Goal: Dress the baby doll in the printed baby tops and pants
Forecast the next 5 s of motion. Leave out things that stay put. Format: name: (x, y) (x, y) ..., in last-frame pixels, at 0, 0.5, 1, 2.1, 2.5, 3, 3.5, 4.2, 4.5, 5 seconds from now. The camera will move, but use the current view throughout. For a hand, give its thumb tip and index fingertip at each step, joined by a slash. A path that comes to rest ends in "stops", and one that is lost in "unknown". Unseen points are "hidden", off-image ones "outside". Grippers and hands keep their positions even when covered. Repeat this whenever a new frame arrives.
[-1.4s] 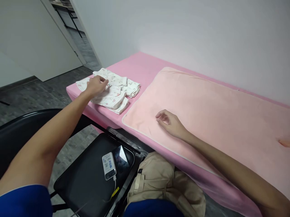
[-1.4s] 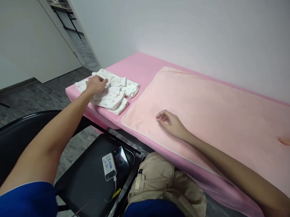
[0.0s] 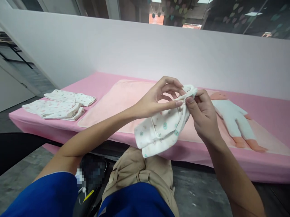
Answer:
white printed baby top: (164, 125) (179, 136) (158, 115) (156, 107) (155, 106) (155, 103) (152, 101) (150, 103) (151, 103) (153, 103)
left hand: (186, 104)/(179, 90) (163, 107)/(155, 112) (145, 98)/(140, 98) (138, 94)/(136, 94) (138, 93)/(137, 92) (153, 99)/(150, 100) (148, 95)/(146, 96) (146, 96)/(145, 96) (148, 97)/(149, 96) (149, 95)/(149, 94)
right hand: (185, 97)/(185, 100) (193, 115)/(191, 116) (177, 106)/(179, 108) (175, 102)/(178, 101) (176, 101)/(178, 98) (151, 112)/(155, 113) (145, 106)/(148, 105) (134, 112)/(130, 106) stops

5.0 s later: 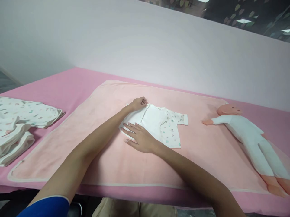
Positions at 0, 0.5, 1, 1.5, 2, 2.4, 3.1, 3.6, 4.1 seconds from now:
white printed baby top: (155, 124) (153, 124) (156, 128) (155, 129) (157, 130) (160, 127) (159, 126) (158, 126) (155, 124)
left hand: (147, 105)/(146, 104) (151, 108)/(151, 102) (169, 121)/(163, 117) (164, 117)/(159, 114) (164, 115)/(160, 117) (176, 111)/(177, 113) (171, 114)/(167, 112) (171, 114)/(167, 110) (172, 118)/(170, 113)
right hand: (125, 141)/(120, 129) (157, 141)/(153, 136) (163, 144)/(168, 145) (165, 142)/(166, 144) (170, 138)/(172, 139) (194, 137)/(198, 138) (176, 139)/(173, 129) (175, 141)/(170, 130) (183, 125)/(180, 122)

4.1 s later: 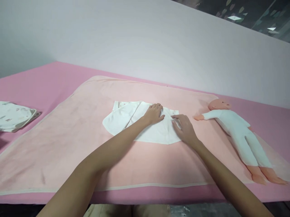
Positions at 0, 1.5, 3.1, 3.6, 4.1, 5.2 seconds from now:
baby doll with white body: (234, 127) (234, 127) (231, 124) (232, 126) (215, 126) (150, 120)
left hand: (164, 115)/(162, 110) (166, 119)/(162, 108) (178, 128)/(172, 112) (189, 162)/(189, 151) (174, 136)/(170, 126) (134, 111)/(131, 109)
right hand: (173, 122)/(171, 118) (171, 110)/(173, 109) (243, 121)/(241, 125) (235, 118)/(228, 124) (225, 119)/(214, 118) unknown

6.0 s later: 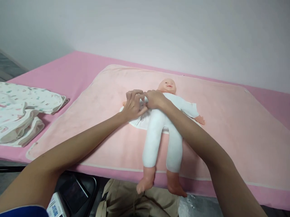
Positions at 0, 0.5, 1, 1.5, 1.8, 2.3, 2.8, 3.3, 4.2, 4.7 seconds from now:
white printed baby top: (143, 120) (145, 116) (150, 113) (146, 113) (147, 113) (177, 118) (178, 128) (177, 124) (181, 115) (178, 115)
baby doll with white body: (164, 115) (168, 114) (173, 113) (169, 116) (171, 112) (159, 106) (160, 110) stops
left hand: (145, 104)/(143, 99) (150, 103)/(145, 101) (143, 92)/(141, 95) (148, 90)/(143, 93) (148, 94)/(144, 95) (149, 86)/(142, 90) (184, 101)/(182, 99) (185, 100)/(175, 97) (178, 105)/(177, 102) (178, 97)/(182, 94)
right hand: (147, 102)/(146, 99) (150, 91)/(155, 96) (153, 92)/(160, 96) (145, 100)/(150, 96) (181, 107)/(178, 98) (174, 101)/(170, 93) (174, 110)/(171, 110) (177, 109)/(178, 110) (197, 101)/(197, 101) (182, 96)/(184, 95)

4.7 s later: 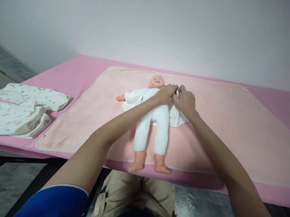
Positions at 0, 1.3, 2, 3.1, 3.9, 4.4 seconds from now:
white printed baby top: (173, 113) (156, 105) (155, 106) (158, 112) (157, 110) (156, 109)
left hand: (173, 96)/(177, 93) (139, 119)/(136, 115) (143, 120)/(145, 119) (160, 88)/(160, 88) (149, 91)/(149, 95) (123, 100)/(128, 98)
right hand: (176, 95)/(179, 93) (170, 130)/(173, 125) (163, 120)/(164, 120) (162, 95)/(164, 95) (167, 94)/(165, 97) (189, 108)/(184, 104)

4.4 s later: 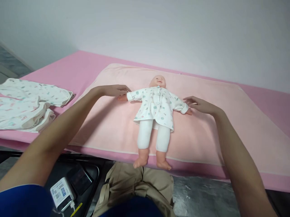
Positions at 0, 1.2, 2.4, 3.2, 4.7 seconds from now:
white printed baby top: (156, 105) (155, 106) (156, 108) (156, 105) (168, 93)
baby doll with white body: (156, 108) (155, 110) (155, 112) (156, 109) (168, 97)
left hand: (125, 97)/(129, 95) (152, 87)/(150, 92) (138, 124)/(140, 119) (137, 102)/(135, 89) (149, 88)/(148, 77)
right hand: (187, 105)/(183, 101) (166, 93)/(162, 90) (170, 126)/(171, 119) (178, 111)/(184, 97) (183, 97)/(188, 87)

